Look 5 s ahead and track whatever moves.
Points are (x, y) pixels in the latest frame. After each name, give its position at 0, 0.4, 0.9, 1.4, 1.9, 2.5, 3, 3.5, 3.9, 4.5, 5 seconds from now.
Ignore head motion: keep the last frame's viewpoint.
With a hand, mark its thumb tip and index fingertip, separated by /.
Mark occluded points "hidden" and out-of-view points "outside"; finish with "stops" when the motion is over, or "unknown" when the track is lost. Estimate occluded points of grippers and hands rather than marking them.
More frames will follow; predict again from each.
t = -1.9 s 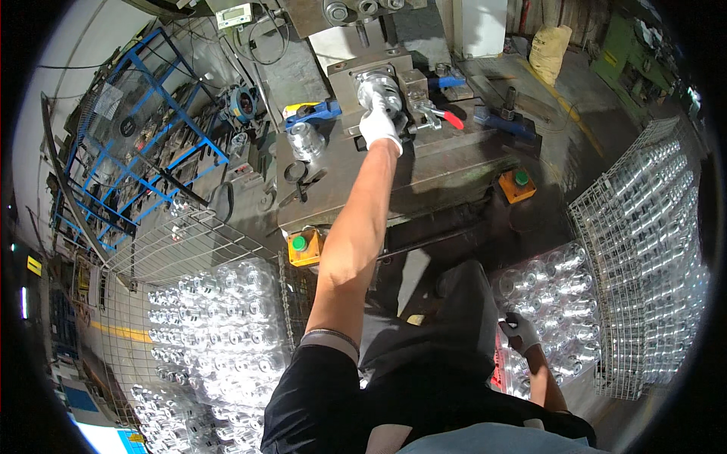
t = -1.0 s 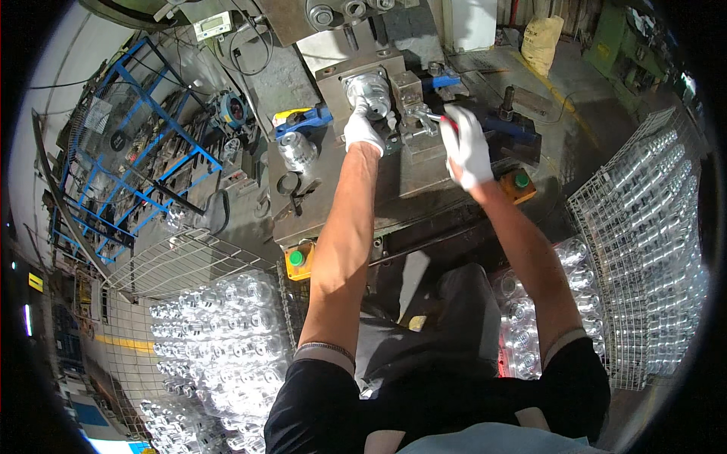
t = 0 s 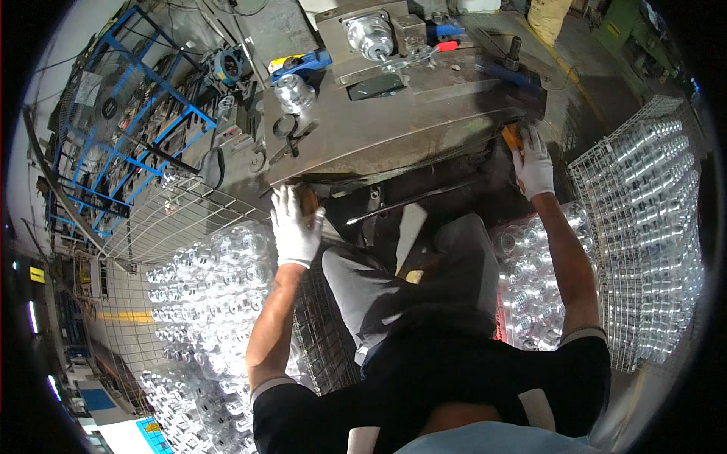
shiny metal housing: (370, 37) (370, 37) (370, 37) (370, 37) (370, 37) (372, 45) (427, 148) (582, 290) (570, 304) hidden hidden
shiny metal housing: hidden hidden hidden (203, 257) (197, 258) (213, 275) (276, 261) (412, 246) (431, 230) (402, 163) (379, 43)
red-handled toggle clamp: (443, 48) (443, 48) (443, 48) (443, 48) (448, 64) stops
left hand: (320, 211)/(289, 186) (329, 221)/(296, 196) (309, 234)/(278, 218) (211, 254)/(192, 259) (202, 251)/(186, 250) (208, 282)/(207, 271) (250, 276)/(260, 249) (391, 252)/(395, 233) (408, 238)/(411, 217) (374, 170)/(385, 150) (360, 45)/(381, 49)
right hand: (516, 146)/(525, 127) (513, 143)/(525, 123) (518, 144)/(532, 120) (450, 75)/(458, 43) (446, 79)/(456, 63) (363, 57)/(381, 44) (413, 168)/(448, 131) (572, 285)/(586, 288) (564, 309)/(580, 298) (567, 299)/(583, 286) (515, 253)/(526, 234)

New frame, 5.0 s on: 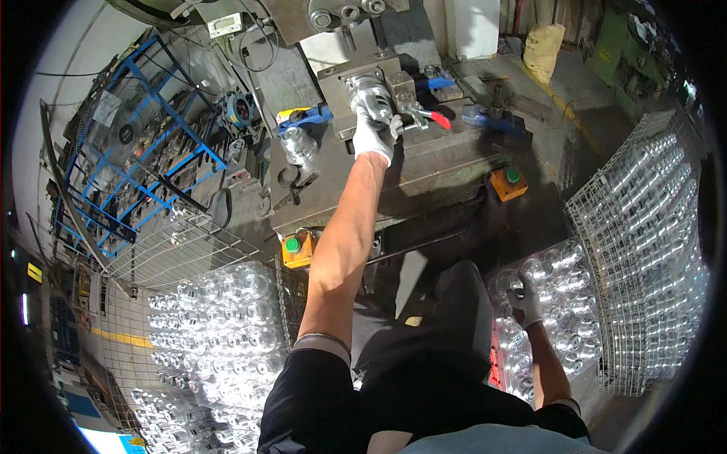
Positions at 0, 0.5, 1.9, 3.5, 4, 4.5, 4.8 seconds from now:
shiny metal housing: (373, 100) (367, 93) (361, 96) (361, 96) (361, 96) (366, 118) (363, 178)
shiny metal housing: hidden hidden hidden hidden (190, 316) (189, 322) (222, 322)
left hand: (357, 101)/(377, 104) (353, 93)/(370, 103) (326, 258)/(293, 235) (207, 333)/(191, 338) (193, 312)/(177, 313) (180, 322)/(177, 325) (209, 330)/(211, 318)
right hand: (509, 295)/(520, 275) (480, 275)/(488, 252) (507, 182)/(516, 161) (475, 105)/(473, 96) (379, 115)/(407, 97) (368, 126)/(390, 112) (361, 197)/(386, 159)

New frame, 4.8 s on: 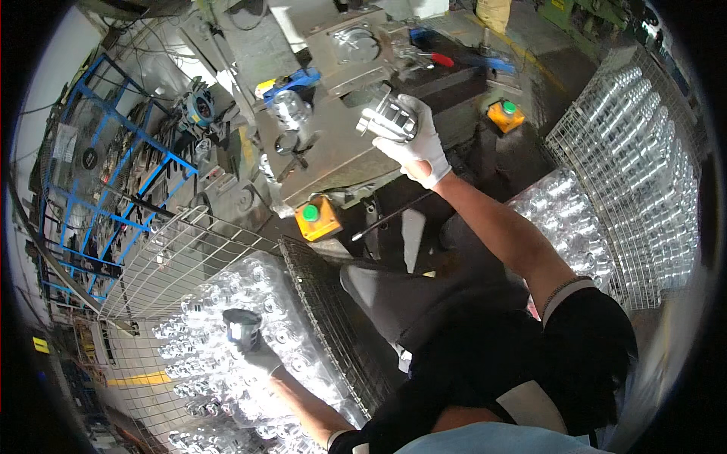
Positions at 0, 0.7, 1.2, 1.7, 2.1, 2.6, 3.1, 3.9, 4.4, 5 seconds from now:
shiny metal housing: (386, 118) (509, 133) (477, 142) (575, 242) (566, 269) hidden hidden hidden hidden hidden
shiny metal housing: (242, 328) (365, 261) (381, 273) (402, 249) (426, 223) (381, 114) (357, 51) stops
red-handled toggle clamp: (438, 59) (438, 59) (438, 59) (438, 59) (438, 59) (438, 59) (438, 59) (417, 49) (425, 46) (425, 46)
left hand: (232, 342)/(229, 327) (335, 273)/(344, 251) (347, 284)/(362, 264) (409, 259)/(384, 246) (436, 243)/(411, 219) (369, 125)/(374, 114) (349, 43)/(359, 55) (350, 42)/(355, 53) (343, 214)/(307, 194) (338, 238)/(302, 220)
right hand: (378, 143)/(398, 101) (481, 150)/(507, 127) (457, 167)/(470, 131) (561, 246)/(573, 237) (555, 277)/(561, 266) (560, 247)/(562, 241) (505, 225)/(504, 207) (415, 39)/(411, 30) (494, 113)/(498, 95) (502, 117)/(505, 94)

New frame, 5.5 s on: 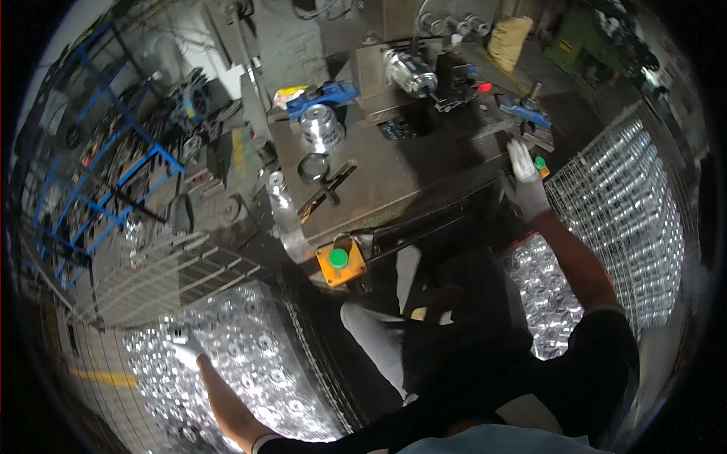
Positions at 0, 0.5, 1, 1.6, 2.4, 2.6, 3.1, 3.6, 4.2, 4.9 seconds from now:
shiny metal housing: (410, 72) (410, 72) (407, 68) (505, 182) (568, 279) (563, 276) hidden hidden hidden hidden
shiny metal housing: (179, 335) (171, 327) (187, 343) (338, 339) (442, 286) (449, 282) (420, 153) (405, 76) (398, 74) (410, 70)
red-handled toggle clamp: (480, 89) (496, 107) (495, 106) (495, 106) (495, 106) (495, 106) (495, 106) (495, 106) (482, 102) (480, 87)
left hand: (186, 328)/(165, 337) (166, 320)/(156, 324) (180, 348)/(179, 340) (320, 364)/(309, 336) (423, 292)/(430, 278) (430, 291)/(434, 271) (402, 161)/(410, 146) (393, 75)/(405, 79) (392, 71)/(402, 79) (392, 232)/(349, 210)
right hand: (505, 172)/(513, 144) (499, 113)/(503, 105) (399, 76)/(422, 71) (473, 203)/(504, 162) (559, 283)/(572, 274) (553, 280)/(562, 267) (550, 264)/(561, 249) (524, 245)/(528, 227) (483, 83)/(481, 73) (520, 158)/(520, 139)

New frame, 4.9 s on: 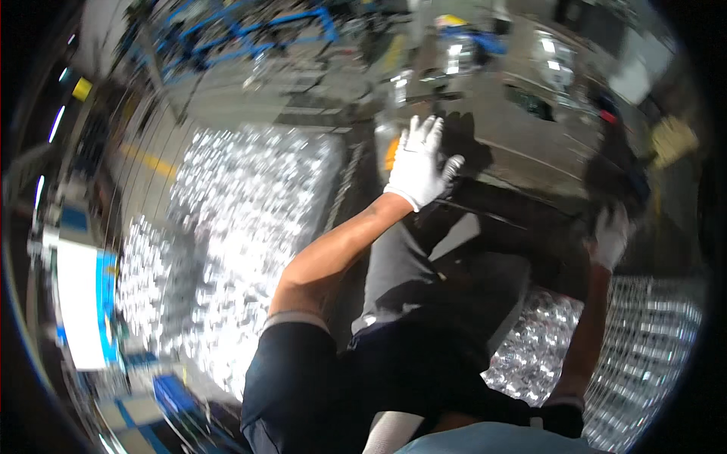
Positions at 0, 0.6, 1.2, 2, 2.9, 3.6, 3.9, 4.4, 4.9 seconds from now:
clear plastic tray: (256, 204) (256, 204) (276, 206) (230, 280) (230, 346) (235, 329) (220, 333) (233, 336) (229, 336)
left hand: (461, 159)/(441, 118) (430, 180)/(414, 140) (263, 278)/(252, 288) (229, 352)/(223, 350) (197, 399)/(195, 397) (209, 398)/(209, 404) (255, 352)/(237, 347) (268, 349)/(258, 343) (273, 355)/(257, 349)
right hand: (604, 211)/(615, 195) (606, 220)/(625, 206) (565, 257)/(579, 245) (505, 232)/(501, 214) (466, 213)/(468, 197) (464, 218)/(471, 201) (461, 219)/(466, 204) (484, 223)/(488, 211) (493, 229)/(497, 220)

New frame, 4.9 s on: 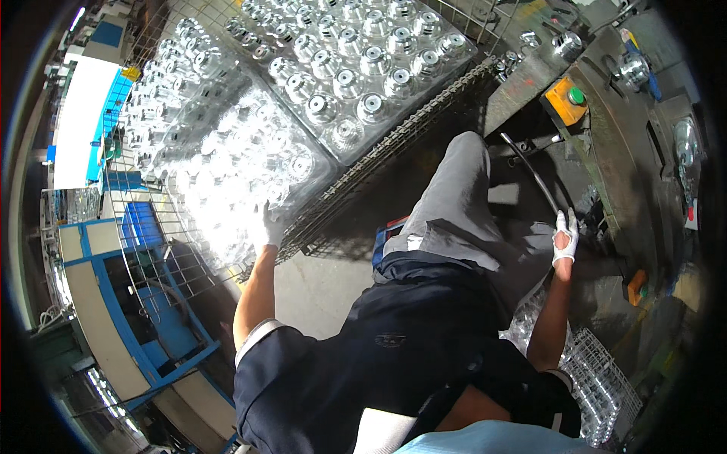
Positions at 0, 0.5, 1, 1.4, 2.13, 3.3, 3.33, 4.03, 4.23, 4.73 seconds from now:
shiny metal housing: (686, 145) (686, 145) (686, 145) (686, 145) (686, 145) (686, 145) (686, 145) (672, 157) (652, 193) (561, 297)
clear plastic tray: (244, 176) (274, 156) (274, 156) (274, 156) (274, 156) (274, 156) (274, 156) (274, 156) (274, 156) hidden
left hand: (280, 216)/(264, 202) (342, 184)/(335, 166) (390, 155)/(377, 141) (390, 153)/(375, 140) (387, 157)/(373, 139) (644, 135)/(641, 135) (656, 129)/(651, 135) (669, 135)/(670, 146) (646, 168)/(648, 183) (553, 285)/(550, 286)
right hand: (562, 213)/(566, 208) (564, 217)/(568, 211) (571, 243)/(573, 239) (566, 243)/(567, 243) (601, 236)/(607, 234) (666, 245)/(669, 241) (656, 252)/(662, 248) (594, 277)/(600, 271) (601, 261)/(616, 257) (546, 288)/(566, 302)

